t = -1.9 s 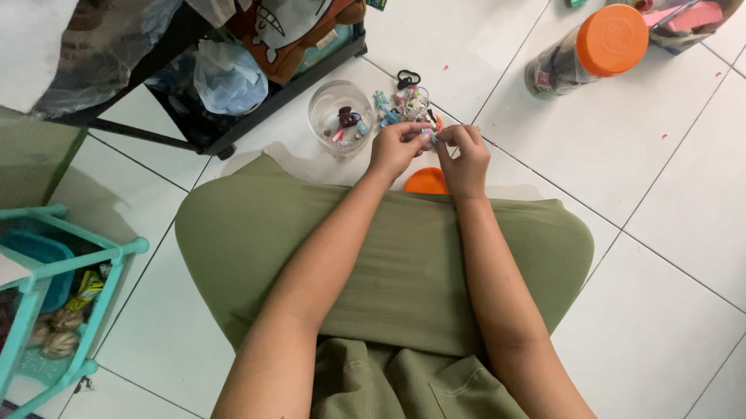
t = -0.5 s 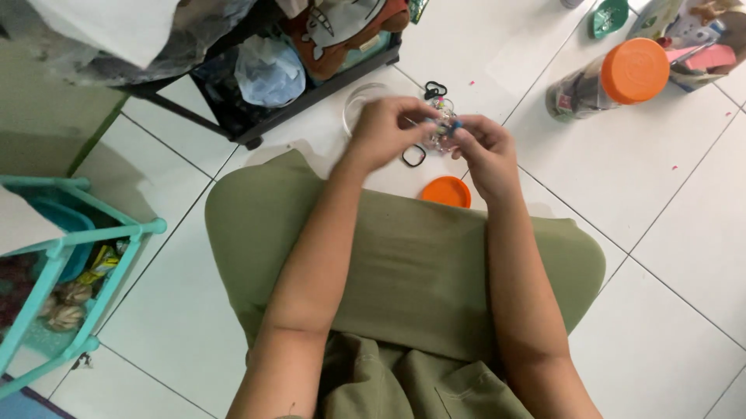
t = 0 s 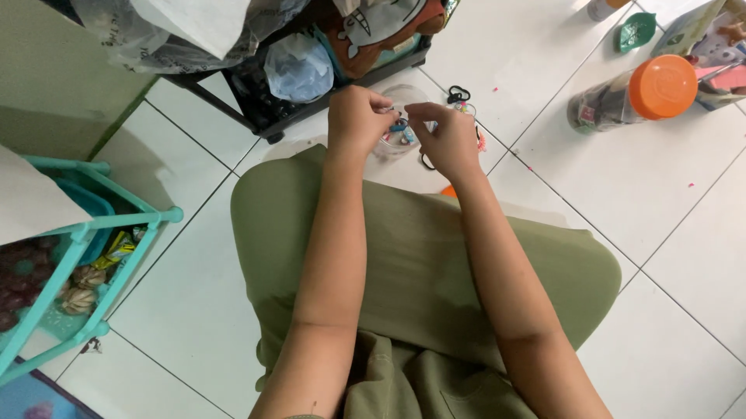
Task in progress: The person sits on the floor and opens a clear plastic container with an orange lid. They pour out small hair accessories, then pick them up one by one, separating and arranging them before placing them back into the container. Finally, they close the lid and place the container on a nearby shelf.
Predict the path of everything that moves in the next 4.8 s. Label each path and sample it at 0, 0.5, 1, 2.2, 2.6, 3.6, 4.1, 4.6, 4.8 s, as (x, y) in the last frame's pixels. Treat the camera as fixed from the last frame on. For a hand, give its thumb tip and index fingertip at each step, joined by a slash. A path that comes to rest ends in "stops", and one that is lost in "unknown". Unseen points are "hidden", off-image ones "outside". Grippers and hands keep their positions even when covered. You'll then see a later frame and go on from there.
black hair tie: (427, 161) hidden hidden (414, 117) (398, 135) stops
left hand: (396, 113)/(389, 98) (476, 142)/(487, 129) (445, 168)/(442, 159) (425, 118)/(425, 91) (410, 101)/(406, 73) (519, 173)/(527, 147) (530, 155)/(543, 138) (546, 156)/(553, 154) (533, 146)/(547, 143)
right hand: (414, 120)/(409, 108) (463, 160)/(464, 158) (453, 158)/(455, 158) (434, 119)/(436, 116) (428, 115)/(428, 103) (549, 169)/(553, 158) (543, 168)/(549, 163) (550, 158)/(548, 147) (550, 149)/(551, 138)

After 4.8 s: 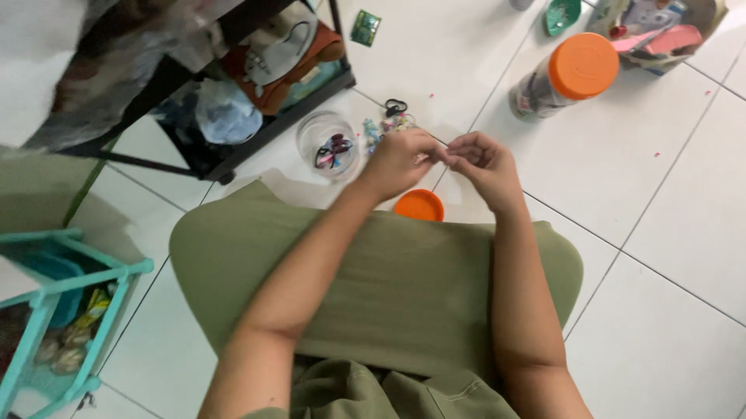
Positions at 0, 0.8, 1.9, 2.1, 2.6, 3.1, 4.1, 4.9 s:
black hair tie: (396, 106) (396, 106) (396, 106) (396, 106) (396, 106) (402, 115) (454, 111) (439, 119)
small black hair tie: (392, 112) (392, 112) (392, 112) (392, 112) (392, 112) (392, 112) (392, 112) (439, 120)
left hand: (431, 159)/(440, 154) (302, 134)/(303, 116) (418, 152)/(424, 132) (415, 140)/(415, 117) (426, 124)/(423, 109) (395, 143)/(396, 147) (410, 132)/(410, 139) (429, 136)/(429, 137)
right hand: (452, 158)/(453, 147) (330, 137)/(322, 131) (437, 106)/(440, 103) (430, 114)/(431, 117) (433, 119)/(431, 129) (406, 114)/(412, 107) (450, 113)/(445, 104) (441, 128)/(442, 124)

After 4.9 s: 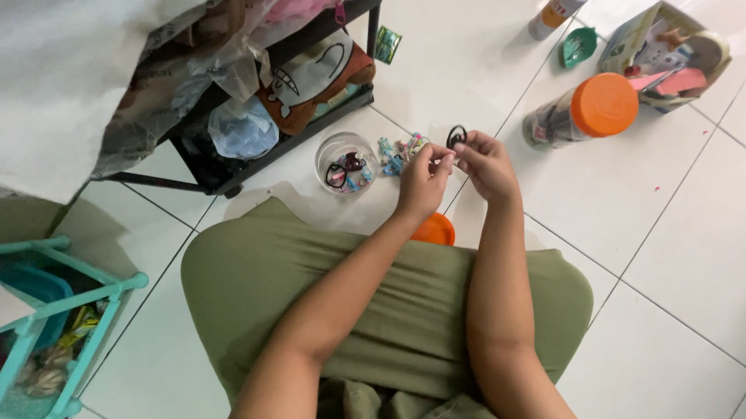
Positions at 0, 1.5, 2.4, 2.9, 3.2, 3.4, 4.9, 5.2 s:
left hand: (452, 157)/(450, 158) (308, 165)/(314, 144) (302, 173)/(299, 150) (322, 160)/(313, 143) (322, 148)/(314, 136) (318, 143)/(309, 132) (433, 168)/(435, 156) (437, 162)/(435, 154)
right hand: (461, 148)/(461, 144) (364, 175)/(360, 154) (380, 152)/(368, 143) (384, 149)/(398, 125) (363, 153)/(367, 124) (422, 137)/(420, 122) (443, 176)/(441, 165) (449, 167)/(449, 154)

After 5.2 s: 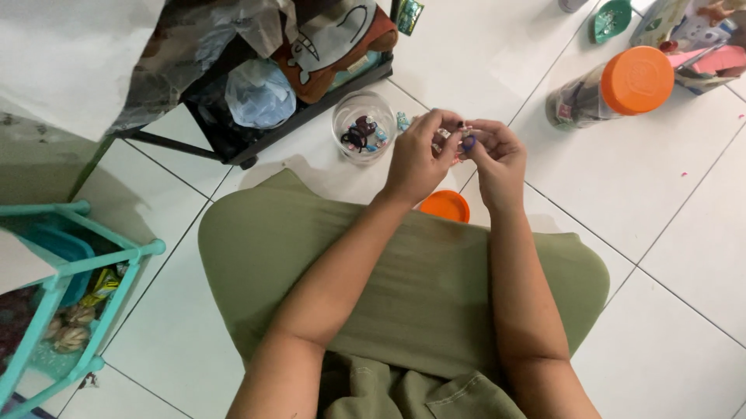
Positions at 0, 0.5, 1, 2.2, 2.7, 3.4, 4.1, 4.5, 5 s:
peach spiral hair tie: (449, 149) (449, 149) hidden (464, 148) (473, 145) (477, 148) (501, 147) (483, 161) (410, 135)
pastel beaded hair tie: hidden hidden hidden (456, 153) (457, 152) (461, 149) (476, 142) (471, 135) (364, 121)
left hand: (460, 132)/(458, 123) (358, 121)/(349, 105) (452, 146)/(454, 127) (458, 152)/(450, 137) (452, 144)/(451, 138) (459, 134)/(463, 137) (468, 135)/(480, 138) (465, 133)/(472, 128) (362, 127)/(359, 114)
right hand: (470, 140)/(471, 126) (378, 132)/(376, 122) (479, 135)/(478, 125) (466, 146)/(462, 150) (479, 138)/(472, 134) (486, 136)/(478, 130) (513, 130)/(500, 125) (486, 130)/(479, 138) (376, 124)/(382, 128)

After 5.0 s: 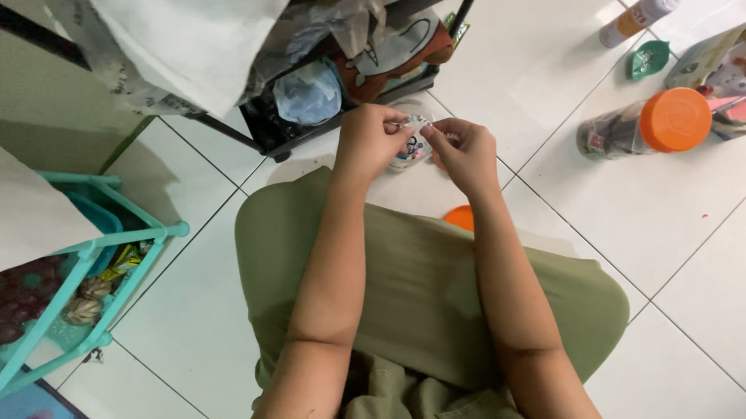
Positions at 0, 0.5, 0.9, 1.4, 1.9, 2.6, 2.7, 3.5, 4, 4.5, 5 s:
peach spiral hair tie: (449, 144) (438, 127) (398, 151) stops
small pink hair clip: hidden hidden hidden hidden hidden hidden hidden (486, 169) (498, 173) (511, 157) hidden
left hand: (412, 130)/(409, 117) (392, 106)/(388, 87) (398, 98)/(397, 81) (484, 175)/(491, 163) (471, 183)/(476, 167) (483, 161)/(483, 150) (434, 142)/(436, 134) (496, 167)/(507, 154) (469, 176)/(475, 156) (492, 146)/(497, 138) (442, 127)/(441, 96)
right hand: (425, 129)/(428, 134) (443, 113)/(446, 109) (471, 101)/(468, 93) (492, 172)/(495, 160) (488, 173)/(488, 164) (479, 154)/(480, 146) (439, 145)/(442, 136) (503, 171)/(507, 164) (485, 180)/(491, 179) (492, 160)/(490, 152) (497, 165)/(499, 157)

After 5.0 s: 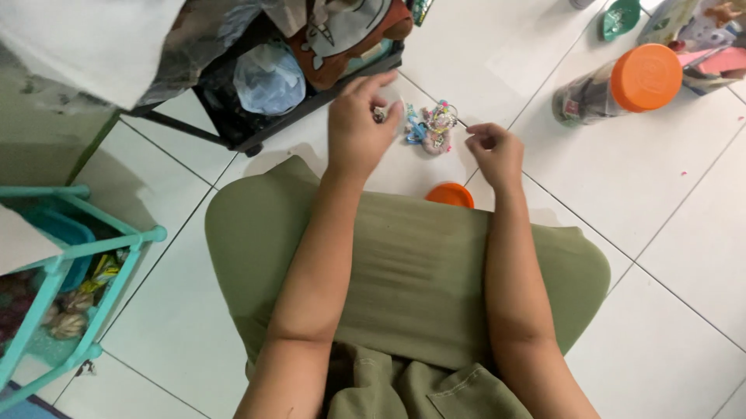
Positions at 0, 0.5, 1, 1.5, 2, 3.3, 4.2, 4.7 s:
thin yellow hair tie: (441, 120) (441, 120) (441, 120) (441, 120) hidden (451, 135) (415, 117) hidden
left hand: (400, 105)/(395, 72) (445, 152)/(454, 139) (438, 160)/(448, 146) (440, 157)/(449, 144) (394, 125)/(400, 112) (440, 145)/(451, 129) (411, 102)/(411, 113) (383, 106)/(380, 83)
right hand: (470, 142)/(472, 133) (454, 149)/(458, 142) (463, 149)/(465, 147) (454, 146)/(455, 145) (414, 125)/(414, 118) (467, 136)/(469, 133) (428, 125)/(432, 112) (439, 104)/(432, 96)

